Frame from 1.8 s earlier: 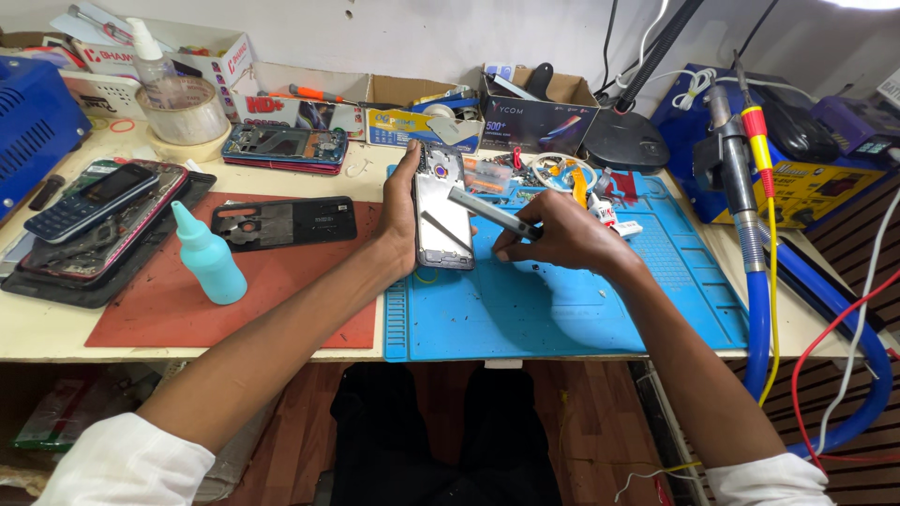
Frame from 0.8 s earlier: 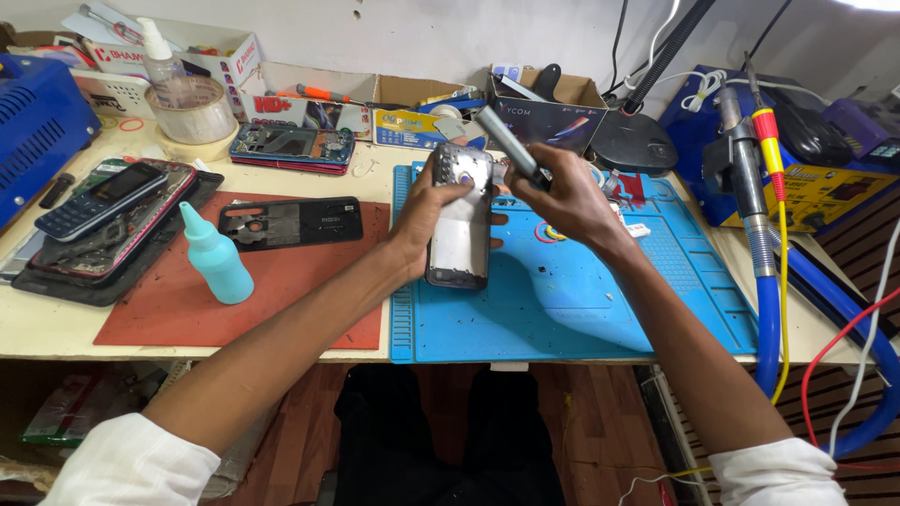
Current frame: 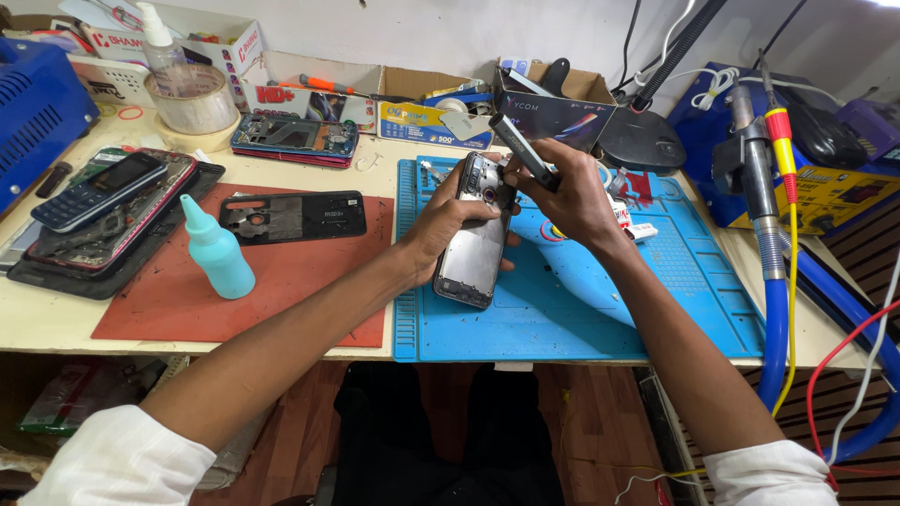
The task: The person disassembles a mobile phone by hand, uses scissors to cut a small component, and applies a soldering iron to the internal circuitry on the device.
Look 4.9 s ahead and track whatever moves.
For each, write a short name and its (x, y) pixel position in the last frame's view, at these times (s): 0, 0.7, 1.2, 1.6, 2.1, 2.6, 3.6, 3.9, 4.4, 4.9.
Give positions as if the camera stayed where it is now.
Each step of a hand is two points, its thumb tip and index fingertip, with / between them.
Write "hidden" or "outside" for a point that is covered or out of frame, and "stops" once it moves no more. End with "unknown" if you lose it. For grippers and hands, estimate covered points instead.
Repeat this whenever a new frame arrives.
opened smartphone with silver interior: (475, 232) (470, 244) (467, 245) (467, 243) (468, 244) (469, 245) (469, 245) (466, 242) (429, 213) (426, 219)
gray pen-shaped electric screwdriver: (532, 159) (540, 152) (586, 128) (582, 132) (581, 133) (568, 135) (568, 133) (571, 131) (512, 197) (482, 226)
left hand: (493, 211)/(502, 162) (487, 195)/(508, 197) (488, 205)/(488, 175) (487, 204)/(489, 173) (488, 204)/(493, 176) (492, 209)/(491, 179) (492, 210)/(492, 178) (491, 202)/(491, 175) (433, 130)/(460, 147) (422, 125)/(460, 156)
right hand: (510, 180)/(512, 164) (532, 185)/(524, 141) (554, 145)/(568, 122) (545, 149)/(560, 128) (535, 157)/(553, 132) (531, 156)/(540, 138) (529, 152)/(538, 135) (528, 153)/(542, 135) (514, 228)/(506, 217) (488, 248)/(488, 232)

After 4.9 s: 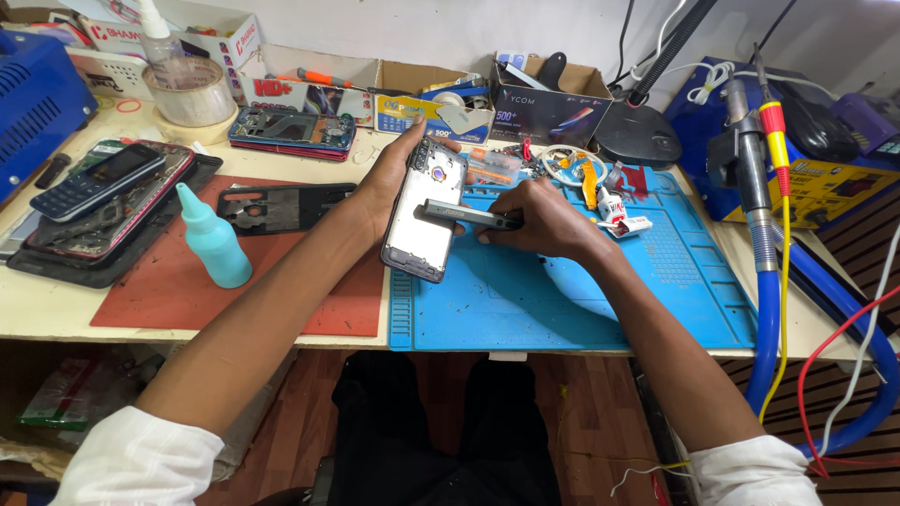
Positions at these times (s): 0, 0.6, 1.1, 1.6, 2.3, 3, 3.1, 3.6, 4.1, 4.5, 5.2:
opened smartphone with silver interior: (425, 211) (426, 211) (428, 207) (457, 236) (455, 242) stops
gray pen-shaped electric screwdriver: (481, 218) (482, 212) (509, 183) (527, 167) (503, 183) (538, 130) (567, 115) (586, 120) (589, 121) (588, 120) (572, 130)
left hand: (420, 116)/(458, 147) (420, 116)/(462, 147) (417, 113)/(466, 142) (463, 146)/(507, 182) (468, 159)/(501, 193) (480, 192)/(491, 178) (478, 193)/(485, 175) (483, 193)/(488, 175) (485, 196)/(494, 170) (483, 193)/(493, 172) (481, 201)/(494, 172)
right hand: (487, 240)/(486, 224) (485, 239)/(489, 221) (505, 208)/(507, 189) (496, 182)/(501, 176) (483, 199)/(487, 175) (528, 157)/(518, 128) (547, 141)/(543, 124) (553, 133)/(565, 118) (552, 136)/(567, 119) (553, 137)/(567, 118) (527, 153)/(544, 132)

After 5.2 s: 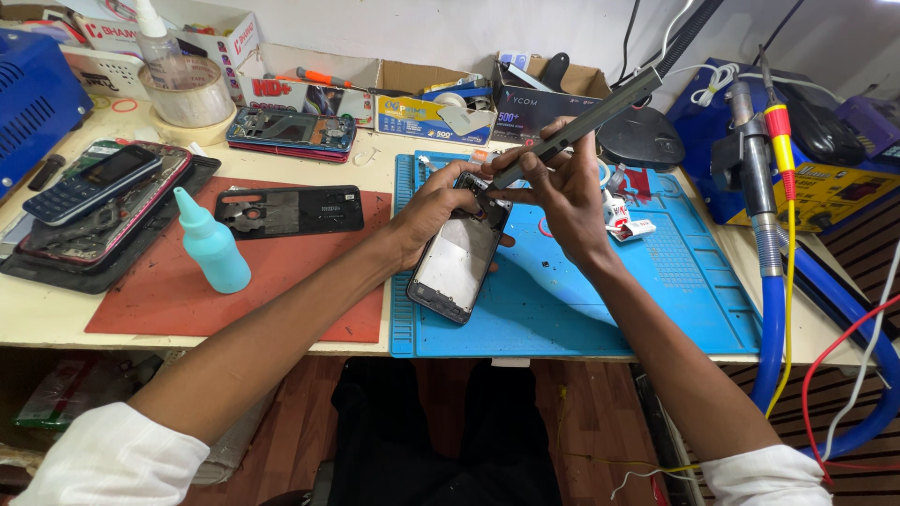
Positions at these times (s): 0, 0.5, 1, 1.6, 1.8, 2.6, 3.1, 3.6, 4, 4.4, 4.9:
opened smartphone with silver interior: (458, 249) (459, 249) (462, 250) (462, 250) (461, 251) (461, 250) (461, 252) (460, 252) (461, 250) (455, 245) (426, 214)
gray pen-shaped electric screwdriver: (572, 132) (568, 135) (560, 135) (561, 135) (561, 135) (563, 134) (560, 136) (561, 135) (575, 127) (597, 123) (505, 180)
left hand: (480, 203)/(493, 174) (482, 209)/(492, 173) (483, 214)/(493, 175) (486, 212)/(493, 179) (486, 211)/(493, 177) (480, 224)/(492, 174) (479, 226)/(492, 177) (481, 226)/(491, 178) (480, 220)/(499, 168) (480, 194)/(489, 171) (436, 135)/(454, 155)
right hand: (527, 156)/(544, 135) (513, 166)/(534, 141) (509, 172)/(526, 145) (511, 173)/(526, 147) (508, 171)/(527, 145) (510, 171)/(526, 147) (507, 172)/(525, 148) (505, 172)/(524, 151) (524, 155)/(538, 131) (547, 141)/(565, 121) (507, 213)/(501, 202)

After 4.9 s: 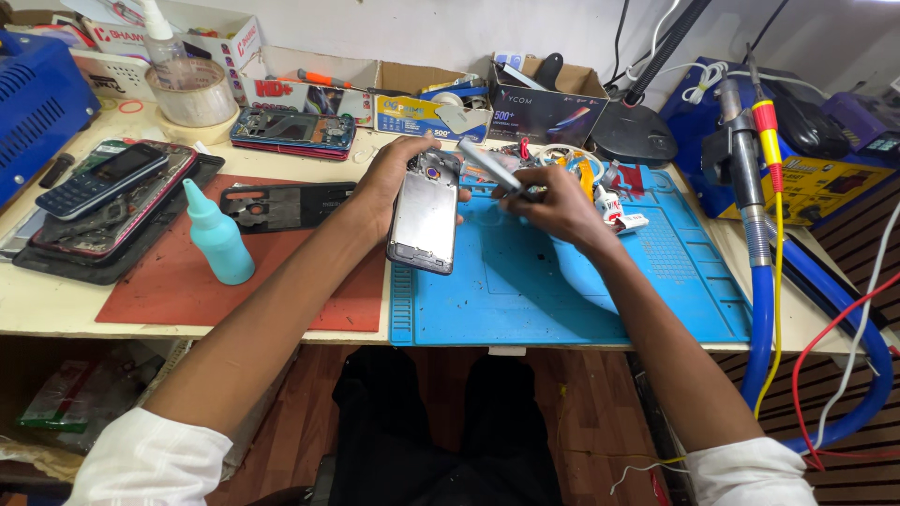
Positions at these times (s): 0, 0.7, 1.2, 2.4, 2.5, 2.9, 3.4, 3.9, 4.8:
opened smartphone with silver interior: (426, 209) (425, 207) (441, 199) (463, 183) (462, 183) (466, 188) (465, 186) stops
gray pen-shaped electric screwdriver: (503, 176) (470, 189) (476, 171) (483, 199) (481, 202) (482, 205) (488, 182) (551, 130) (545, 139)
left hand: (435, 132)/(453, 152) (408, 118)/(455, 147) (409, 137)/(455, 155) (443, 128)/(478, 148) (443, 124)/(481, 148) (448, 129)/(494, 156) (451, 135)/(488, 146) (440, 124)/(485, 141) (437, 124)/(492, 143)
right hand: (506, 209)/(500, 198) (476, 226)/(479, 213) (474, 202)/(481, 199) (468, 223)/(466, 211) (468, 225)/(467, 212) (472, 227)/(468, 213) (476, 219)/(470, 202) (531, 155)/(530, 129) (503, 178)/(515, 147)

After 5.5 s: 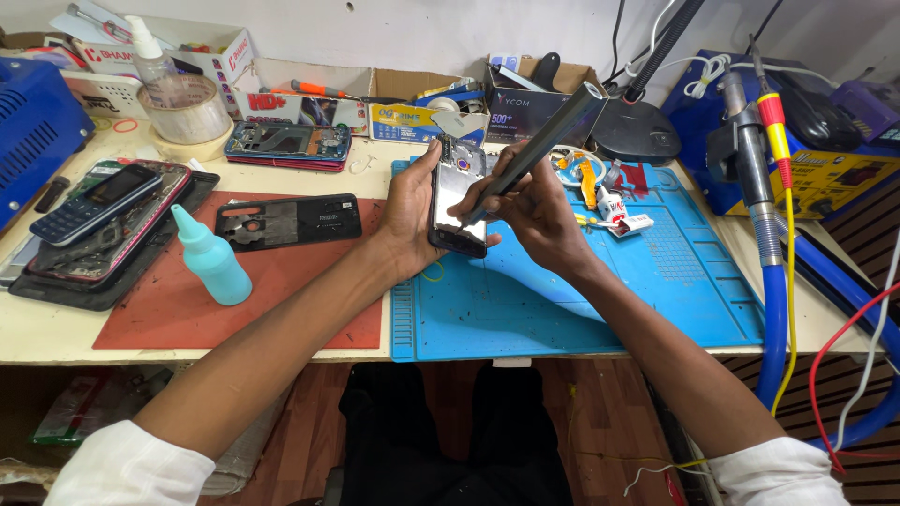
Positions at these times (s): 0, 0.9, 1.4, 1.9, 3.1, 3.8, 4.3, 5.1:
opened smartphone with silver interior: (460, 195) (461, 198) (452, 186) (399, 163) (418, 166) (449, 174) (449, 175) (448, 182)
gray pen-shaped electric screwdriver: (536, 150) (537, 151) (537, 151) (482, 200) (506, 168) (494, 195) (489, 198) (483, 207)
left hand: (432, 136)/(491, 160) (429, 137)/(492, 159) (421, 133)/(480, 153) (362, 124)/(404, 135) (377, 127)/(432, 133) (408, 123)/(461, 133) (408, 121)/(469, 132) (410, 126)/(466, 140)
right hand: (489, 199)/(500, 172) (491, 200)/(502, 167) (493, 189)/(504, 162) (486, 223)/(479, 210) (492, 187)/(500, 184) (475, 216)/(473, 204) (472, 221)/(469, 207) (472, 229)/(468, 211)

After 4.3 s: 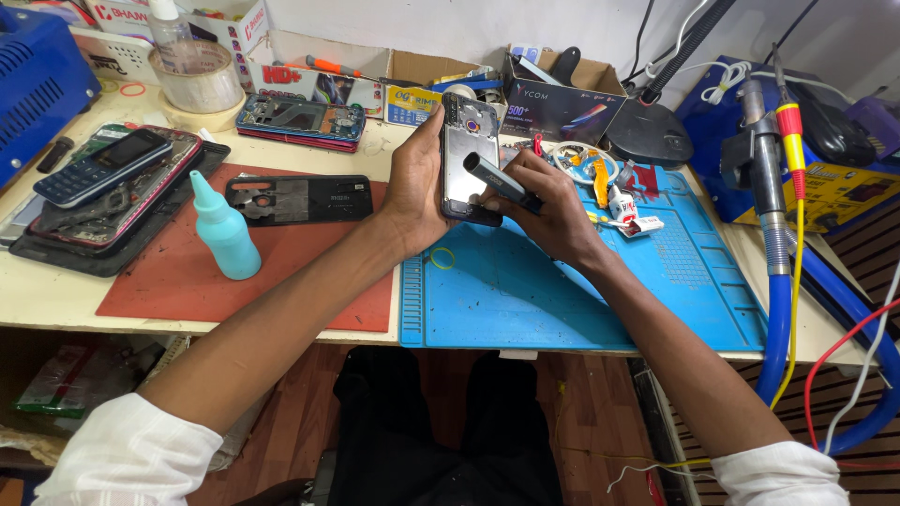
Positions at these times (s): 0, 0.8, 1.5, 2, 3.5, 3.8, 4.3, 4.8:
opened smartphone with silver interior: (471, 160) (469, 167) (466, 161) (467, 162) (465, 170) (466, 170) (466, 172) (422, 140)
gray pen-shaped electric screwdriver: (509, 187) (502, 196) (575, 120) (570, 132) (563, 140) (563, 138) (563, 139) (551, 126)
left hand: (434, 101)/(494, 117) (435, 106)/(491, 125) (459, 127)/(484, 130) (451, 121)/(488, 128) (450, 122)/(494, 140) (451, 123)/(496, 138) (448, 124)/(493, 136) (404, 102)/(431, 111)
right hand: (489, 209)/(488, 194) (488, 217)/(486, 198) (549, 151)/(550, 132) (538, 157)/(542, 136) (520, 180)/(528, 153) (518, 179)/(529, 151) (514, 179)/(526, 157) (541, 161)/(548, 152)

